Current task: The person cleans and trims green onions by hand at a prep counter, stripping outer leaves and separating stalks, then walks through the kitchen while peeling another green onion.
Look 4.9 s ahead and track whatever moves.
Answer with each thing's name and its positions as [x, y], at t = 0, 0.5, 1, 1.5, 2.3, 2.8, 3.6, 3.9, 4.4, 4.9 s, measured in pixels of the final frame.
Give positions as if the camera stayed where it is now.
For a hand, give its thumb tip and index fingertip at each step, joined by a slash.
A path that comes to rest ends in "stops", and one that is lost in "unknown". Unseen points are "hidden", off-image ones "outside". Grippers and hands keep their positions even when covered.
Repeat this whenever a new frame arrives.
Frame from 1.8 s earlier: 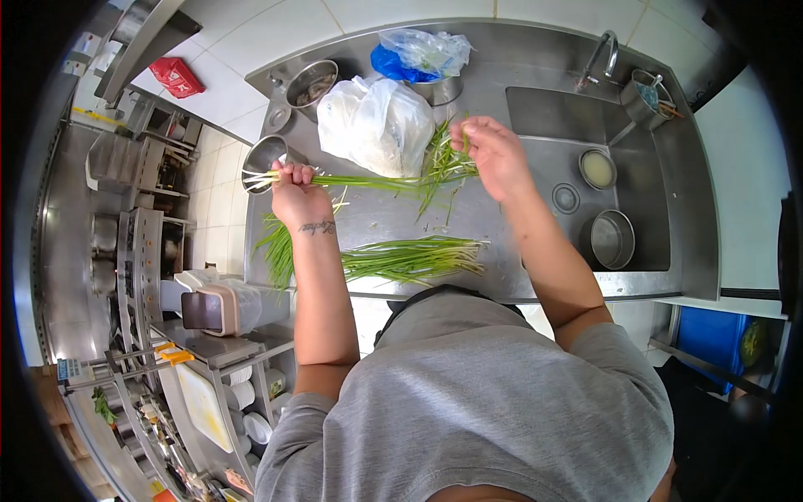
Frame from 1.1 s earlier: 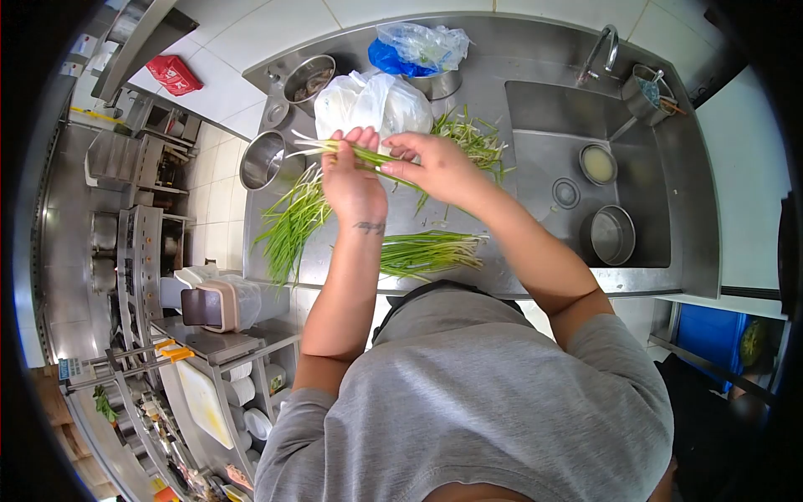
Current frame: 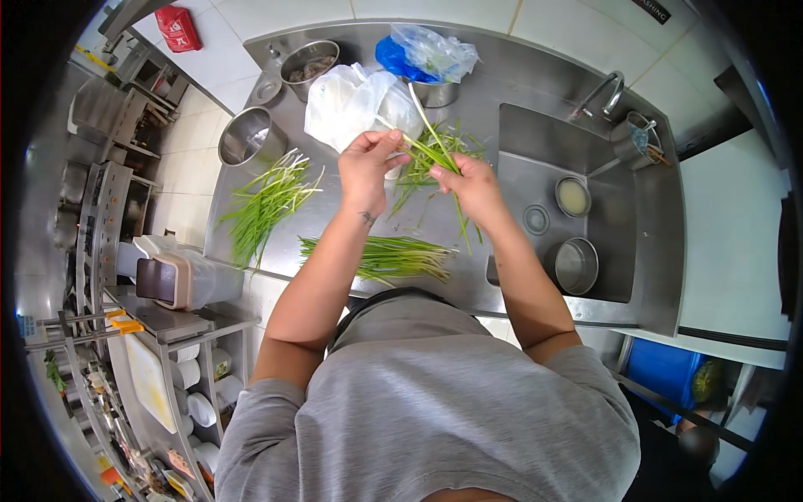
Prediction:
small bunch of green onions: [443, 163] [454, 162] [493, 154] [499, 154] [512, 162] [513, 169] [481, 186] stops
left hand: [394, 133]/[395, 133] [397, 127]/[404, 128] [392, 137]/[394, 135] [450, 149]/[445, 143] [416, 125]/[411, 132] [459, 163]/[453, 162] [473, 140]/[473, 145] [472, 136]/[463, 143] [468, 137]/[461, 124] [445, 112]/[439, 104]
right hand: [434, 171]/[435, 176] [442, 174]/[443, 177] [484, 162]/[487, 166] [490, 160]/[495, 166] [505, 171]/[509, 174] [510, 166]/[501, 170] [474, 190]/[472, 197] stops

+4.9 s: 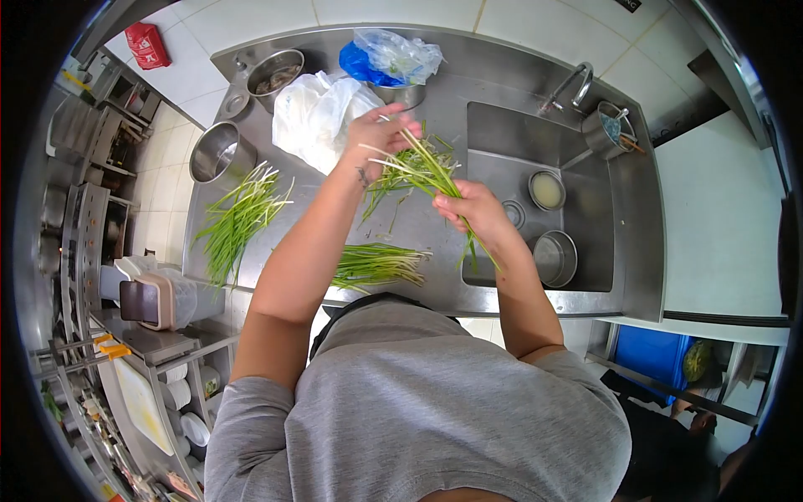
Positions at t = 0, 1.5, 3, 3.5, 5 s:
small bunch of green onions: [445, 187] [334, 220] [384, 179] [374, 192] hidden
left hand: [407, 117]/[402, 108] [288, 186]/[296, 183] [385, 177]/[396, 178] [377, 207]/[380, 209] [353, 259]/[357, 248]
right hand: [438, 198]/[438, 204] [329, 227]/[333, 230] [399, 181]/[401, 171] [479, 126]/[468, 122] [379, 258]/[378, 249]

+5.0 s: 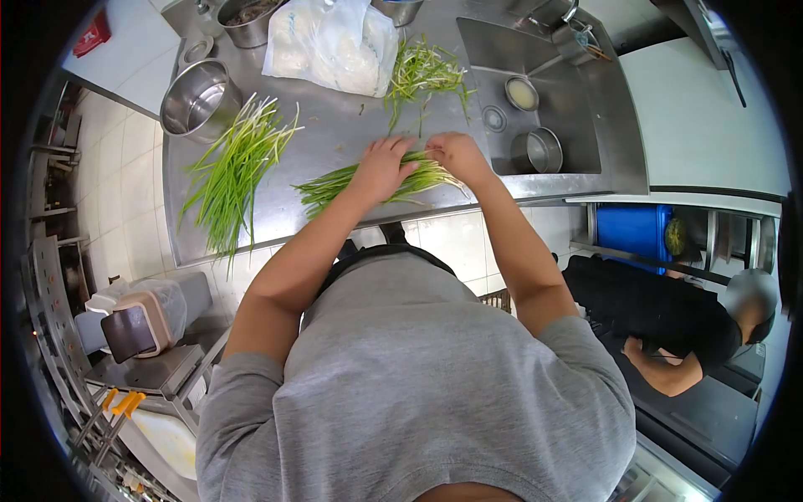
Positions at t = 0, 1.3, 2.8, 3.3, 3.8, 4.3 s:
few green onion stalks: [414, 158] [404, 88] [323, 124] [196, 378] [204, 433] [176, 423]
left hand: [411, 161]/[412, 149] [406, 86]/[400, 88] [304, 118]/[295, 112] [189, 409]/[181, 406] [201, 471]/[198, 467] [164, 448]/[159, 441]
right hand: [432, 157]/[429, 148] [474, 71]/[465, 61] [333, 107]/[319, 84] [197, 348]/[188, 340] [198, 392]/[194, 387] [189, 372]/[181, 367]

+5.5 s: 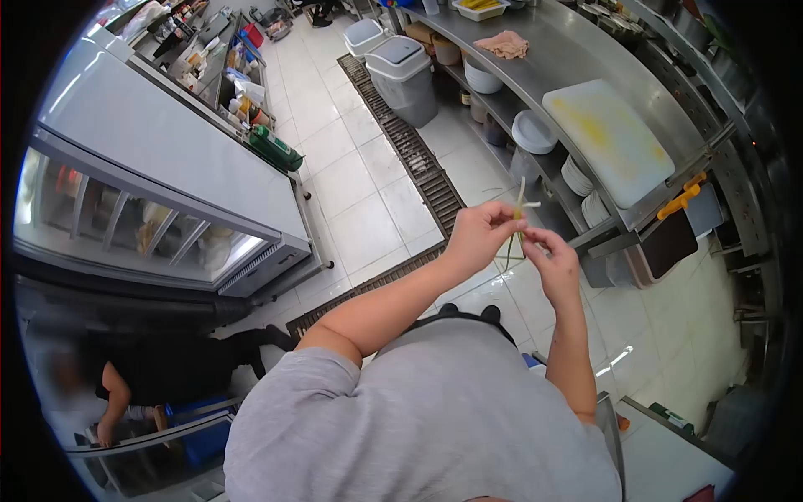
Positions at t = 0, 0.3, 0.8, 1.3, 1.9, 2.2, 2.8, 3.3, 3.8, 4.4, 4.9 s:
few green onion stalks: [516, 228] [407, 172] [350, 143] [353, 68] [283, 73] [279, 39] [250, 41] [254, 37] [250, 40] [209, 73] [194, 97]
left hand: [517, 219]/[516, 214] [407, 159]/[402, 156] [350, 131]/[348, 132] [354, 64]/[353, 65] [279, 71]/[277, 73] [280, 40]/[278, 42] [250, 42]/[249, 45] [253, 40]/[253, 41] [249, 42]/[249, 44] [211, 74]/[211, 76] [198, 97]/[197, 99]
right hand: [527, 245]/[530, 231] [548, 183]/[544, 159] [448, 89]/[451, 93] [434, 39]/[433, 37] [293, 41]/[290, 44] [278, 33]/[277, 35] [244, 40]/[244, 40] [249, 35]/[249, 36] [246, 39]/[246, 39] [206, 70]/[206, 72] [189, 95]/[189, 96]

